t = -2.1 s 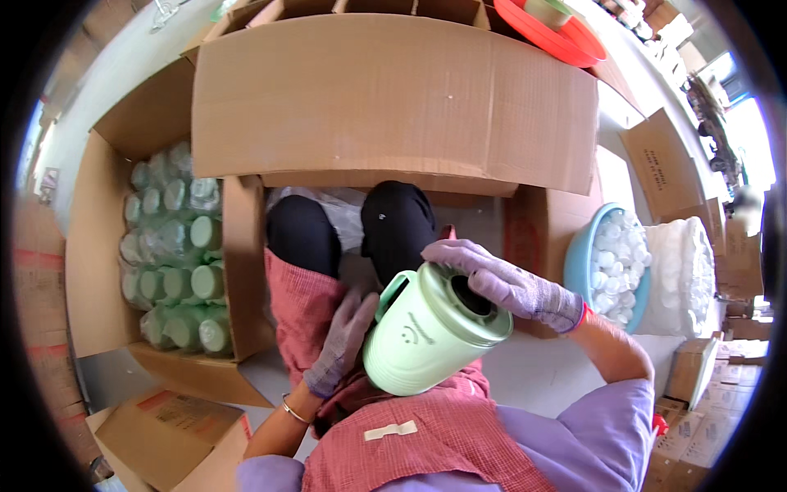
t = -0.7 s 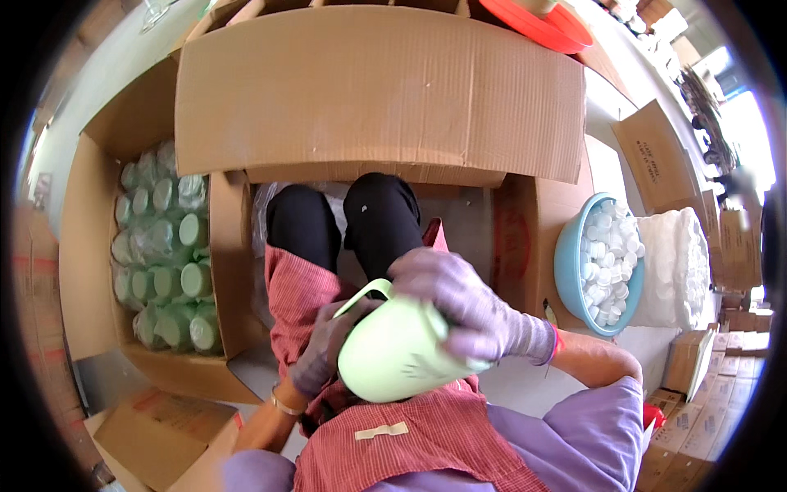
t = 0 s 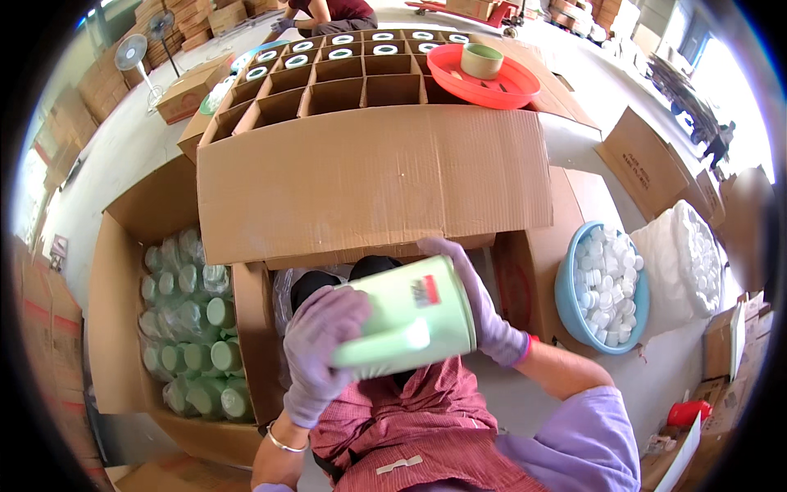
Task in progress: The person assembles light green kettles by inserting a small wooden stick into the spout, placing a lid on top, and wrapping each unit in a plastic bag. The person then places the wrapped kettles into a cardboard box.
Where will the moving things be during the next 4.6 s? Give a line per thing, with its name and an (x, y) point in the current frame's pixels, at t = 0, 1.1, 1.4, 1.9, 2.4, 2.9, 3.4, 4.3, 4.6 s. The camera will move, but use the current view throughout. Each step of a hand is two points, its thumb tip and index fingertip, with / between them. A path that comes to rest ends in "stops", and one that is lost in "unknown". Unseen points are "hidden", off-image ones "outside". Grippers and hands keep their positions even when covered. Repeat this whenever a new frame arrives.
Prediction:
light green kettle: (396, 317) (327, 311) (305, 311) (302, 310) (311, 319) (305, 322) (372, 349) (284, 329) (291, 305)
red two-pronged wrench: (489, 86) (489, 86) (485, 96) (372, 248) (365, 259) (369, 302) (361, 262) (502, 88) (502, 88)
left hand: (361, 328)/(366, 310) (261, 299)/(271, 296) (241, 307)/(250, 298) (266, 282)/(284, 280) (260, 303)/(267, 298) (254, 304)/(265, 303) (327, 364)/(302, 318) (289, 357)/(296, 345) (291, 355)/(300, 337)
right hand: (418, 301)/(424, 252) (414, 169)/(412, 141) (489, 102)/(487, 96) (373, 258)/(359, 255) (344, 273)/(354, 278) (361, 304)/(345, 298) (360, 277)/(372, 264) (556, 107)/(558, 109) (590, 279)/(594, 273)

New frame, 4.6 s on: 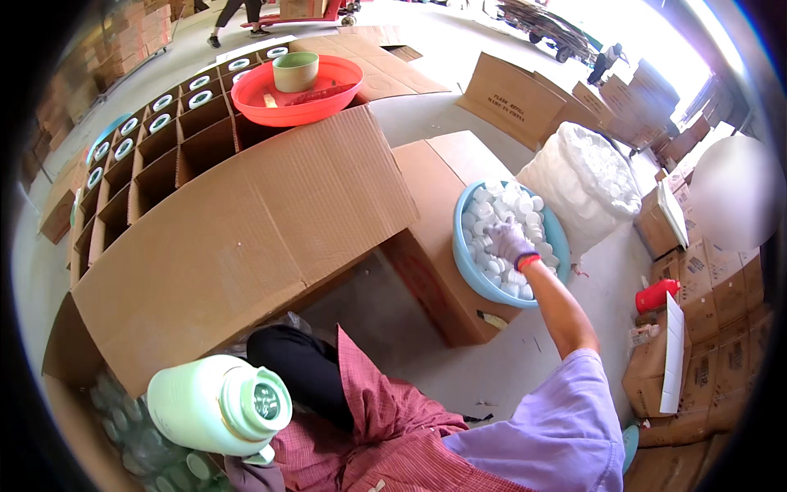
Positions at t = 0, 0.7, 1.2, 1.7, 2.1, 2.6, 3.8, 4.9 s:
light green kettle: (211, 406) (213, 388) (182, 360) (169, 372) (171, 402) (171, 411) (301, 454) (308, 457)
white stopper: hidden (268, 369) (238, 313) (212, 312) hidden hidden hidden hidden
green cup lid: (295, 71) (295, 71) (295, 71) (194, 163) (219, 363) (222, 390) (266, 407) (262, 413)
clear plastic bag: hidden hidden hidden hidden hidden hidden (268, 418) (190, 406)
left hand: (237, 451)/(235, 429) (247, 440)/(248, 429) (209, 418)/(205, 402) (198, 427)/(194, 413) (220, 437)/(220, 424) (225, 440)/(223, 431) (279, 436)/(258, 440) (197, 447)/(186, 425)
right hand: (489, 240)/(492, 232) (245, 403)/(223, 329) (220, 217)/(206, 167) (225, 180)/(206, 151) (220, 364)/(193, 336) (242, 411)/(217, 404) (267, 392)/(241, 387) (187, 377)/(164, 376)

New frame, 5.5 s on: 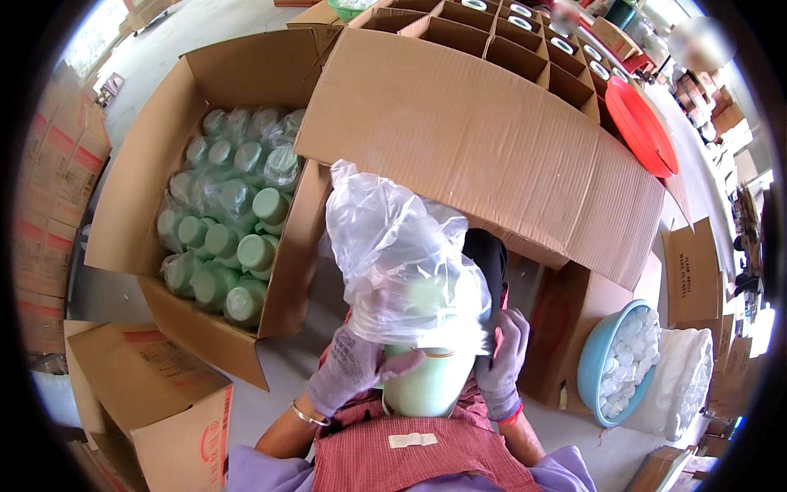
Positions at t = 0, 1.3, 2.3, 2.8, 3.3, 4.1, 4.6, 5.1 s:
light green kettle: (427, 369) (293, 348) (152, 266) (153, 259) (153, 259) hidden hidden hidden
light green kettle: (261, 256) (261, 256) (261, 256) (258, 254) (355, 353) (441, 353) (456, 326) (387, 239)
green cup lid: (430, 310) (213, 340) (136, 261) (146, 257) (146, 257) hidden hidden hidden
clear plastic bag: (403, 264) (275, 335) (141, 265) (145, 258) (145, 258) hidden hidden hidden
green cup lid: (255, 252) (255, 252) (255, 252) (251, 243) (323, 242) (653, 112) (635, 103) (635, 103)
wooden-handled knife: hidden hidden hidden hidden hidden (622, 117) (614, 122) (529, 199)
left hand: (414, 354)/(402, 309) (295, 390)/(308, 377) (178, 247)/(178, 251) (264, 258)/(236, 225) (299, 250)/(338, 173) (421, 357)/(445, 296) (431, 354)/(449, 267) (410, 304)/(403, 242)
right hand: (487, 337)/(494, 316) (387, 358)/(405, 351) (355, 273)/(345, 254) (351, 274)/(342, 258) (310, 344)/(340, 196) (652, 105)/(658, 100) (607, 100)/(618, 103) (549, 196)/(535, 163)

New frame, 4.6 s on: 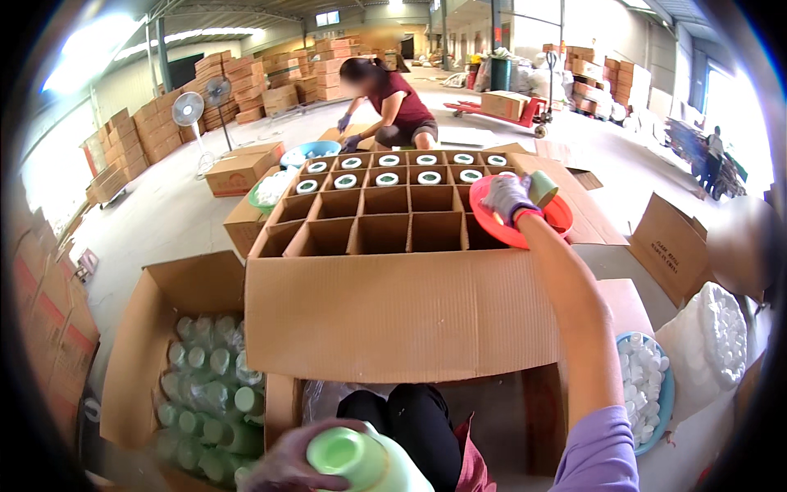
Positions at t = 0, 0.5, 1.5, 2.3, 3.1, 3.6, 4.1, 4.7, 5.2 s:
light green kettle: (375, 470) (310, 425) (306, 422) (309, 424) (303, 431) (283, 417) (383, 474) (399, 470) (388, 478)
wooden-handled knife: (497, 215) (413, 356) (391, 455) outside (378, 436) (443, 342) (507, 222) stops
round green kettle base cap: hidden hidden hidden hidden hidden (359, 392) (371, 441) (395, 444) (378, 436)
left hand: (354, 491)/(359, 432) (349, 461)/(318, 426) (366, 452)/(342, 434) (357, 452)/(314, 441) (340, 457)/(295, 431) (223, 454)/(194, 430) (340, 458)/(348, 436) (328, 449)/(343, 429) (388, 473)/(378, 425)
right hand: (480, 201)/(493, 194) (412, 356)/(397, 333) (394, 461)/(403, 462) (344, 481)/(332, 490) (382, 452)/(388, 449) (508, 220)/(504, 201) (389, 468)/(384, 453) (438, 447)/(429, 416) (396, 466)/(385, 431)

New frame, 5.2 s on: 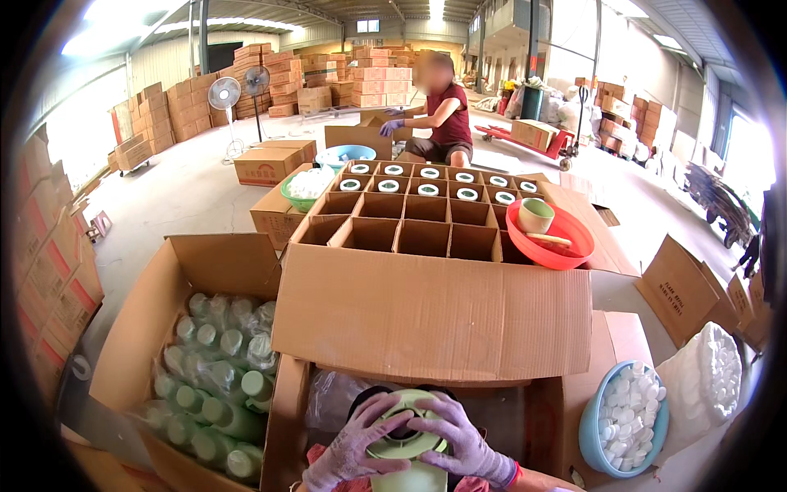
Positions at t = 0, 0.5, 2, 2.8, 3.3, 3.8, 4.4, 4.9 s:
light green kettle: (409, 467) (411, 463) (412, 424) (414, 423) (409, 466) (409, 466) (381, 488) (330, 484)
round green kettle base cap: (406, 424) (401, 386) (453, 237) stops
silver glass liner: (505, 198) (505, 198) (505, 198) (507, 197) (428, 215) (371, 367) (320, 446) (359, 480)
left hand: (408, 463)/(408, 414) (415, 434)/(406, 392) (412, 419)/(420, 396) (417, 416)/(424, 392) (385, 321)/(366, 281) (323, 384)/(327, 359) (316, 461)/(304, 415) outside/(308, 463)
right hand: (418, 456)/(414, 419) (410, 396)/(400, 372) (511, 194)/(511, 184) (506, 179)/(514, 176) (490, 197)/(488, 164) (413, 386)/(417, 339) outside/(447, 484) outside/(345, 451)

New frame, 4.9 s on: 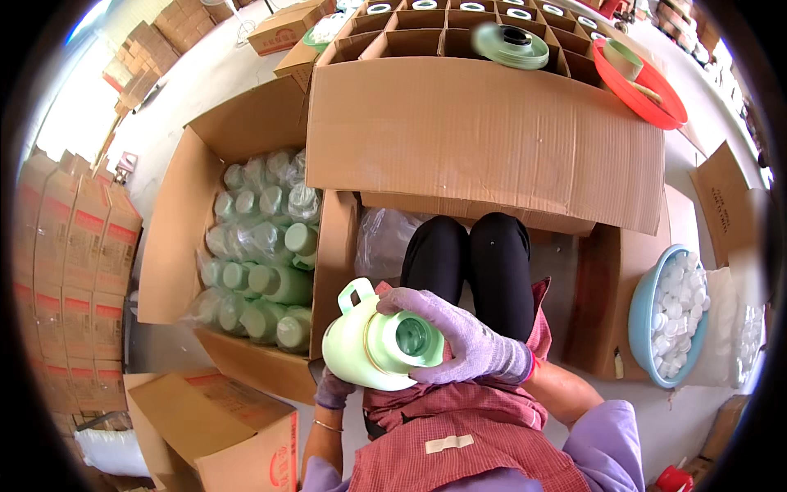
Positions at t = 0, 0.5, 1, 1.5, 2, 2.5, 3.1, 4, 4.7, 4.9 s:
light green kettle: (375, 344) (384, 308) (458, 334) (452, 315) (466, 341) (469, 348) (494, 364) (510, 286) stops
round green kettle base cap: (510, 46) (510, 46) (505, 44) (432, 180) (443, 298) (465, 319) (544, 359) (570, 294) (563, 297) (562, 291)
silver glass liner: (408, 337) (424, 299) (435, 302) (449, 307) hidden hidden hidden hidden hidden hidden
left hand: (352, 357)/(354, 319) (364, 336)/(359, 306) (458, 326)/(436, 310) (398, 183)/(427, 153) (436, 354)/(458, 303) (466, 357)/(477, 319) (470, 334)/(472, 332) (487, 308)/(501, 290) (488, 285)/(494, 269) (476, 265)/(471, 255)
right hand: (411, 377)/(391, 299) (407, 329)/(423, 246) (514, 56)/(505, 31) (441, 208)/(444, 143) (494, 236)/(483, 227) (459, 307)/(444, 290) (546, 359)/(542, 321) (563, 253)/(541, 231) (558, 253)/(542, 234) (564, 290)/(544, 230)

